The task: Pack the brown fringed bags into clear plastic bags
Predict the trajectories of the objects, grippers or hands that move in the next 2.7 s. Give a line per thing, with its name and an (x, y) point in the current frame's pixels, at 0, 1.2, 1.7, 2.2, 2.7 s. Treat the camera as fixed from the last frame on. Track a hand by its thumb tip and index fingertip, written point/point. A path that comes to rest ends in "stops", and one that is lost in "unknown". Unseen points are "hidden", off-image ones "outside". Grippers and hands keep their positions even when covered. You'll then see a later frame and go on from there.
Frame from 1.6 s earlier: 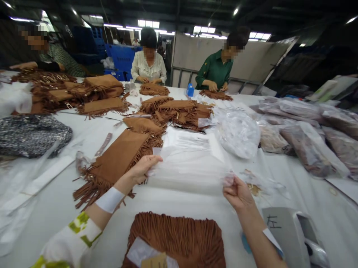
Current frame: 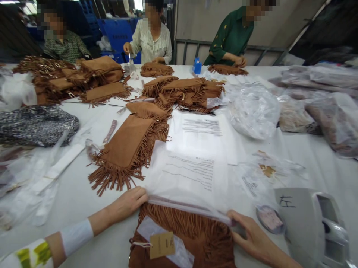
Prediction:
clear plastic bag with printed text: (189, 182) (186, 182) (187, 193) (180, 212) (183, 213)
left hand: (144, 196)/(144, 201) (152, 199)/(140, 202) (142, 207)/(130, 214) (131, 255)/(121, 248) (142, 248)/(127, 257)
right hand: (229, 226)/(230, 229) (224, 215)/(227, 220) (225, 228)/(237, 240) outside outside

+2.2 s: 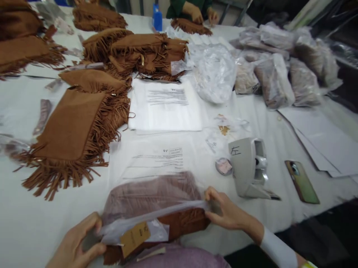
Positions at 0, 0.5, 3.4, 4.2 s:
brown fringed bag with hang tag: (154, 214) (154, 214) (154, 214) (147, 208)
clear plastic bag with printed text: (152, 185) (155, 184) (157, 195) (156, 186)
left hand: (106, 238)/(95, 236) (118, 228)/(103, 241) (102, 233)/(104, 237) (153, 209)/(158, 213)
right hand: (207, 213)/(208, 206) (208, 218)/(209, 218) (178, 239)/(164, 236) (156, 203)/(135, 204)

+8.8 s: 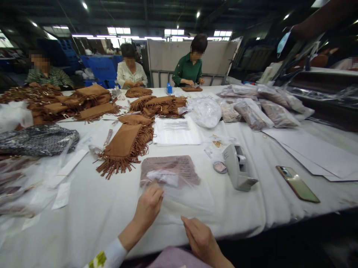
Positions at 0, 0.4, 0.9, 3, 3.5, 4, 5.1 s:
brown fringed bag with hang tag: (169, 172) (169, 172) (169, 172) hidden hidden (168, 180) (166, 204)
clear plastic bag with printed text: (173, 189) (169, 189) (168, 193) (167, 203) (168, 202) (168, 200) (169, 194)
left hand: (160, 194)/(164, 193) (160, 180)/(159, 179) (133, 215)/(138, 209) (139, 222)/(144, 218) (141, 228)/(146, 225) (139, 239)/(143, 239) (158, 225)/(160, 226)
right hand: (188, 225)/(179, 215) (176, 195)/(176, 189) (192, 215)/(194, 216) unknown

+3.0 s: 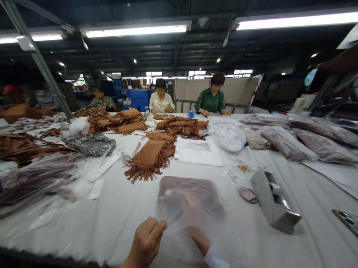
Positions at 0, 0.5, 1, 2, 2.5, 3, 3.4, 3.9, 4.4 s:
brown fringed bag with hang tag: hidden hidden (188, 197) (188, 218) stops
clear plastic bag with printed text: (189, 214) (190, 213) (188, 216) (188, 212) (187, 214) (191, 218) (188, 235) (189, 218) (189, 222)
left hand: (161, 227)/(166, 224) (162, 234)/(167, 231) (158, 247)/(162, 249) (175, 245)/(176, 247) (162, 224)/(163, 227) (152, 224)/(168, 220) (151, 247)/(160, 249) (153, 213)/(155, 219) (153, 207)/(154, 211)

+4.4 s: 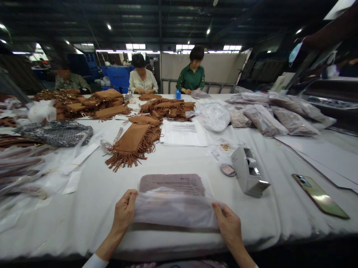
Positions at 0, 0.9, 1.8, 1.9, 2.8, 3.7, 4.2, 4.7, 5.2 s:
clear plastic bag with printed text: (173, 201) (174, 203) (172, 206) (172, 209) (171, 207) (171, 205) stops
piece of clear tape: hidden hidden hidden hidden (267, 195) (199, 204) (200, 194) hidden hidden
left hand: (136, 193)/(138, 196) (137, 197)/(139, 199) (200, 240)/(203, 212) (200, 240)/(204, 213) (198, 236)/(204, 214) (199, 238)/(204, 214) (198, 237)/(202, 214) (157, 208)/(150, 196) (134, 198)/(136, 205)
right hand: (214, 203)/(212, 203) (213, 208)/(214, 216) (227, 204)/(227, 200) (247, 199)/(246, 196) (268, 194)/(263, 202) (194, 198)/(195, 201) (194, 183)/(200, 184) (177, 193)/(174, 190) (164, 200)/(162, 187)

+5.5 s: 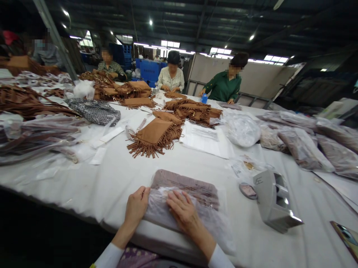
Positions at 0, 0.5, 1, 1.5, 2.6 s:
piece of clear tape: hidden hidden hidden (300, 226) (174, 201)
left hand: (148, 188)/(147, 197) (168, 218)/(169, 199) (164, 214)/(167, 199) (164, 215)/(167, 200) (156, 207)/(156, 191)
right hand: (173, 207)/(167, 197) (171, 207)/(165, 194) (314, 217)/(303, 220) (307, 228)/(298, 230) (179, 202)/(179, 209)

